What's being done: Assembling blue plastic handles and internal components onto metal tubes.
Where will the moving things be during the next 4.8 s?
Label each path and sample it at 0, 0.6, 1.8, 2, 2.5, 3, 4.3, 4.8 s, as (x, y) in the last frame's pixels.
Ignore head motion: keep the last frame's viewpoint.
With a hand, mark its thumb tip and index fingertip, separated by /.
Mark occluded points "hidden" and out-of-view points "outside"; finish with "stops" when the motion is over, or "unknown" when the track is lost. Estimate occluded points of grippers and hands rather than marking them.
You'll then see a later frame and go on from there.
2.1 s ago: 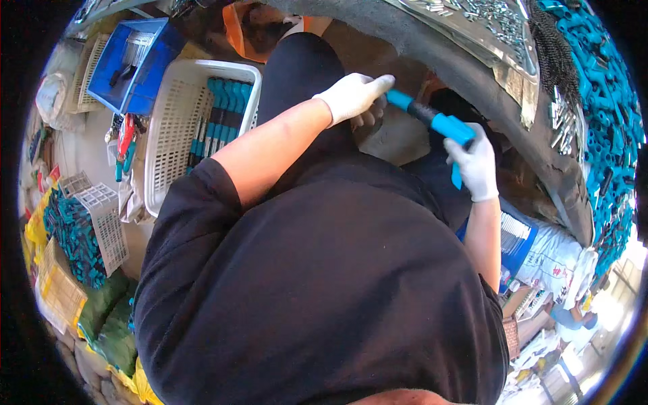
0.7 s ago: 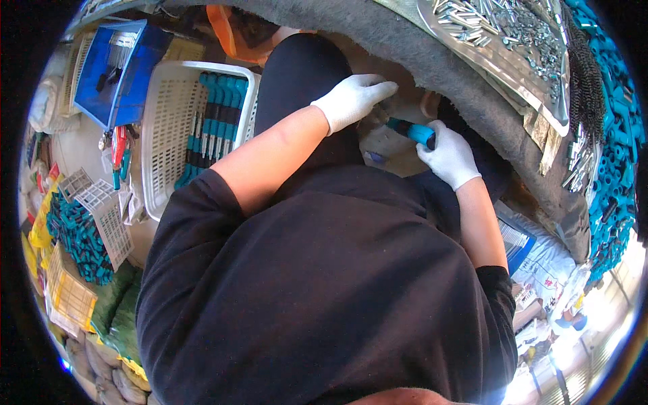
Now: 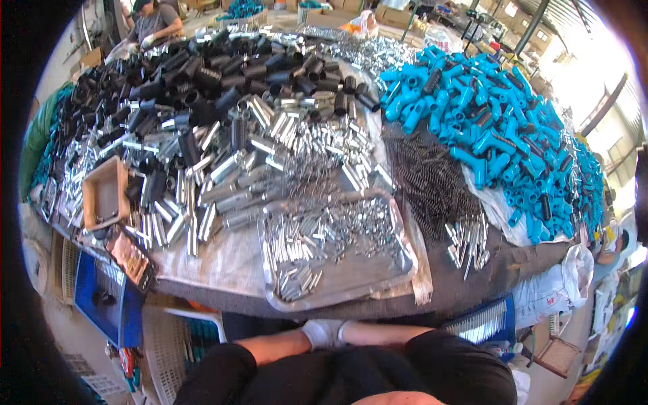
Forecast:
assembled blue and black pistol-grip tool: hidden hidden (260, 385) (208, 350) (189, 338) hidden hidden hidden
wide metal tube: hidden hidden hidden hidden hidden hidden (215, 240) (161, 304)
left hand: (331, 338)/(324, 333) (332, 337)/(326, 327) (258, 404)/(242, 391) (217, 374)/(206, 366) (192, 354)/(188, 348) (200, 341)/(192, 333) (217, 264)/(178, 222) (171, 299)/(169, 299)
right hand: (340, 317)/(348, 311) (310, 323)/(320, 324) (262, 387)/(262, 366) (216, 347)/(221, 324) (248, 341)/(230, 338) (240, 353)/(227, 348) (222, 251)/(224, 227) (153, 227)/(158, 215)

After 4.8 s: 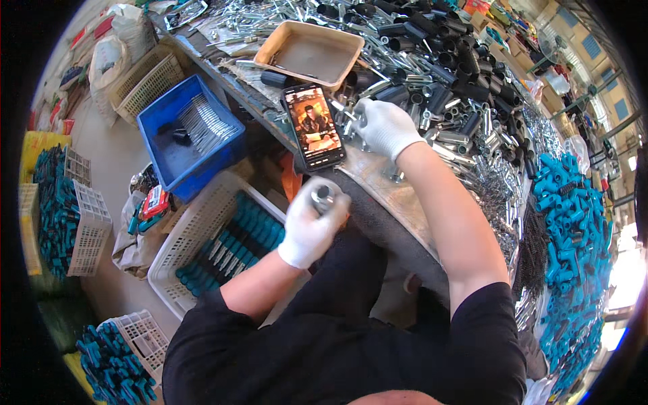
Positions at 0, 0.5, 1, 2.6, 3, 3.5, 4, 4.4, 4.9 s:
smartphone: (314, 126) (314, 126) (314, 126) (314, 126) (315, 125) (317, 123) (322, 121) (339, 110) (339, 118)
wide metal tube: (323, 196) (283, 166) (389, 267) (431, 339) (424, 326) (420, 323) stops
narrow slotted metal tube: hidden hidden (416, 272) (442, 315) (431, 299) (426, 298) stops
left hand: (345, 201)/(340, 199) (298, 161)/(293, 147) (413, 282)/(422, 273) (270, 93)/(280, 93) (280, 106)/(285, 112) (284, 105)/(287, 109) (292, 102)/(298, 105) (309, 92)/(315, 93) (299, 96)/(303, 99)
right hand: (354, 126)/(361, 119) (422, 138)/(421, 137) (420, 309)/(409, 303) (421, 357)/(418, 354) (416, 346)/(413, 342) (412, 345)/(408, 342) stops

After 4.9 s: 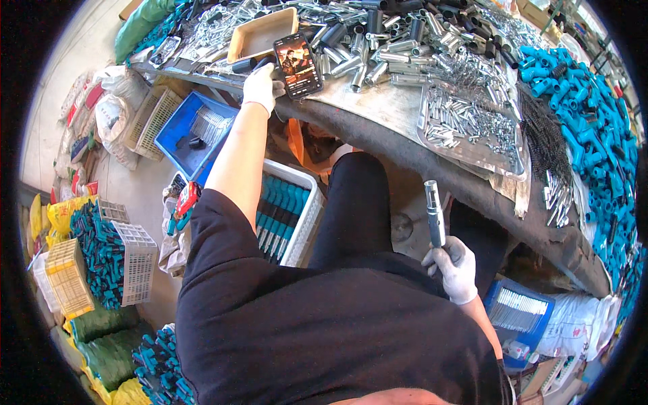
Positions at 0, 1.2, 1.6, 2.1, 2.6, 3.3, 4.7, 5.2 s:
wide metal tube: (435, 224) (437, 256) (437, 254) (439, 254) (446, 258) (471, 265) (449, 274) (447, 274)
narrow slotted metal tube: (431, 193) (457, 243) (457, 241) (458, 241) (465, 246) (489, 253) (465, 273) (464, 273)
thin metal rod: hidden hidden hidden hidden (505, 297) (495, 268) (488, 275) (473, 275)
left hand: (271, 65)/(276, 67) (451, 241)/(449, 252) (452, 241)/(448, 249) (450, 244)/(451, 250) (458, 254)/(454, 261) (476, 284)/(469, 277) (446, 281)/(445, 283) (442, 281)/(450, 276)
right hand: (435, 250)/(431, 248) (505, 293)/(506, 293) (489, 299)/(497, 297) (491, 289)/(490, 286) (506, 296)/(506, 292) (500, 273)/(501, 255) (504, 283)/(501, 276) (479, 282)/(480, 275)

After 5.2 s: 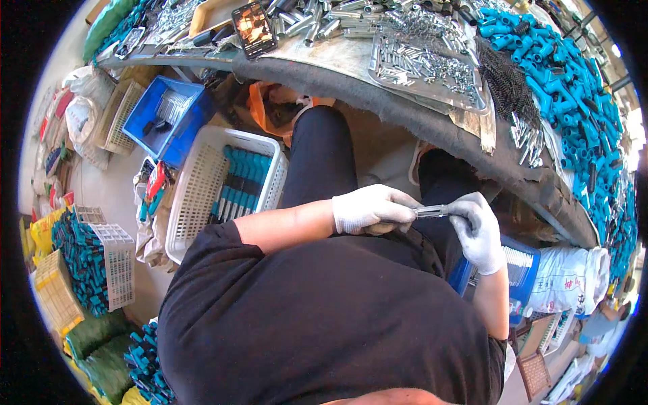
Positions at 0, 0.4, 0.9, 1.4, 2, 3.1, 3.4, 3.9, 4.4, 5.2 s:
wide metal tube: (417, 213) (420, 214) (413, 209) (403, 190) (373, 164) (411, 201) (411, 196) (421, 192) (414, 194) (399, 214)
narrow slotted metal tube: (435, 211) (438, 212) (430, 204) (418, 184) (393, 153) (423, 199) (427, 193) (438, 188) (433, 185) hidden
coil spring: hidden hidden hidden hidden hidden hidden (441, 192) (453, 183) (448, 179) hidden
blue plastic handle: hidden hidden hidden hidden hidden hidden hidden hidden (576, 191) (434, 203)
left hand: (412, 218)/(422, 217) (411, 218)/(418, 222) (409, 210)/(415, 213) (397, 188)/(406, 198) (375, 158)/(381, 174) (414, 196)/(418, 199) (414, 192)/(412, 203) (423, 188)/(422, 200) (417, 190)/(419, 201) (406, 209)/(405, 224)
right hand: (454, 220)/(453, 211) (469, 207)/(463, 203) (446, 198)/(432, 192) (433, 174)/(422, 172) (439, 75)/(430, 63) (436, 191)/(439, 187) (550, 150)/(553, 149) (578, 170)/(585, 175) (570, 189)/(577, 189) (451, 196)/(451, 193)

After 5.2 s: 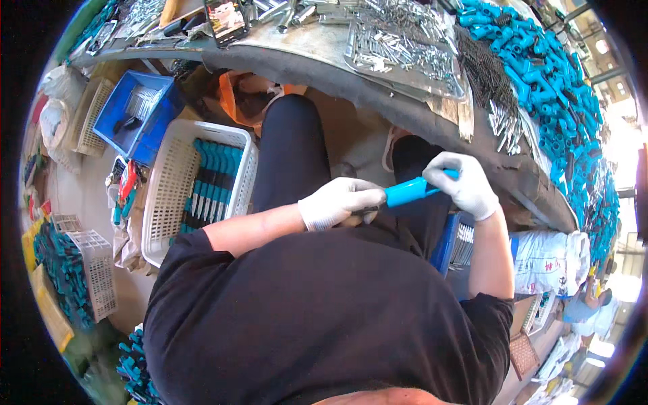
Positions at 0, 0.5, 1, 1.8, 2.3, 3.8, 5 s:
wide metal tube: (377, 201) (353, 196) hidden hidden hidden (336, 162) hidden
narrow slotted metal tube: hidden hidden (366, 169) (337, 116) hidden hidden hidden
blue plastic handle: (413, 189) (390, 183) (357, 174) (333, 121) (343, 127) (370, 117) (385, 129)
left hand: (384, 196)/(383, 211) (368, 174)/(366, 200) (348, 163)/(363, 179) (321, 121)/(335, 137) (335, 132)/(347, 132) (353, 129)/(363, 142) (380, 162)/(367, 141)
right hand: (430, 181)/(429, 179) (398, 162)/(404, 171) (361, 143)/(372, 153) (378, 62)/(375, 58) (355, 132)/(354, 128) (426, 74)/(426, 72) (391, 138)/(396, 134)

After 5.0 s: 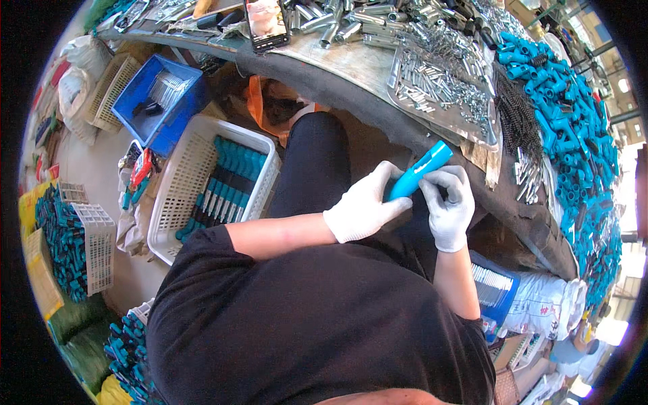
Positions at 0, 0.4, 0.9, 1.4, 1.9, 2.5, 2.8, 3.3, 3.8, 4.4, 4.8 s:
wide metal tube: hidden hidden hidden hidden (364, 209) (357, 206) (353, 205) (346, 202) (376, 185) (371, 154) (331, 157)
blue plastic handle: (418, 172) (421, 182) (408, 176) (396, 170) (402, 162) (412, 183) (398, 181) (375, 152) (397, 127) (363, 91) (351, 108)
left hand: (408, 204)/(398, 180) (409, 209)/(404, 190) (396, 197)/(400, 172) (386, 188)/(391, 170) (397, 172)/(405, 163) (403, 201)/(411, 181) (390, 198)/(397, 184) (375, 157)/(381, 157) (398, 133)/(405, 134) (362, 94)/(374, 96) (348, 109)/(359, 118)
right hand: (423, 182)/(429, 180) (432, 184)/(439, 152) (455, 142)/(458, 135) (464, 107)/(466, 102) (436, 167)/(435, 162) (412, 191)/(425, 181) (408, 183)/(408, 167) (432, 144)/(431, 140) (403, 191)/(401, 168) (376, 165)/(379, 154) (402, 2)/outside

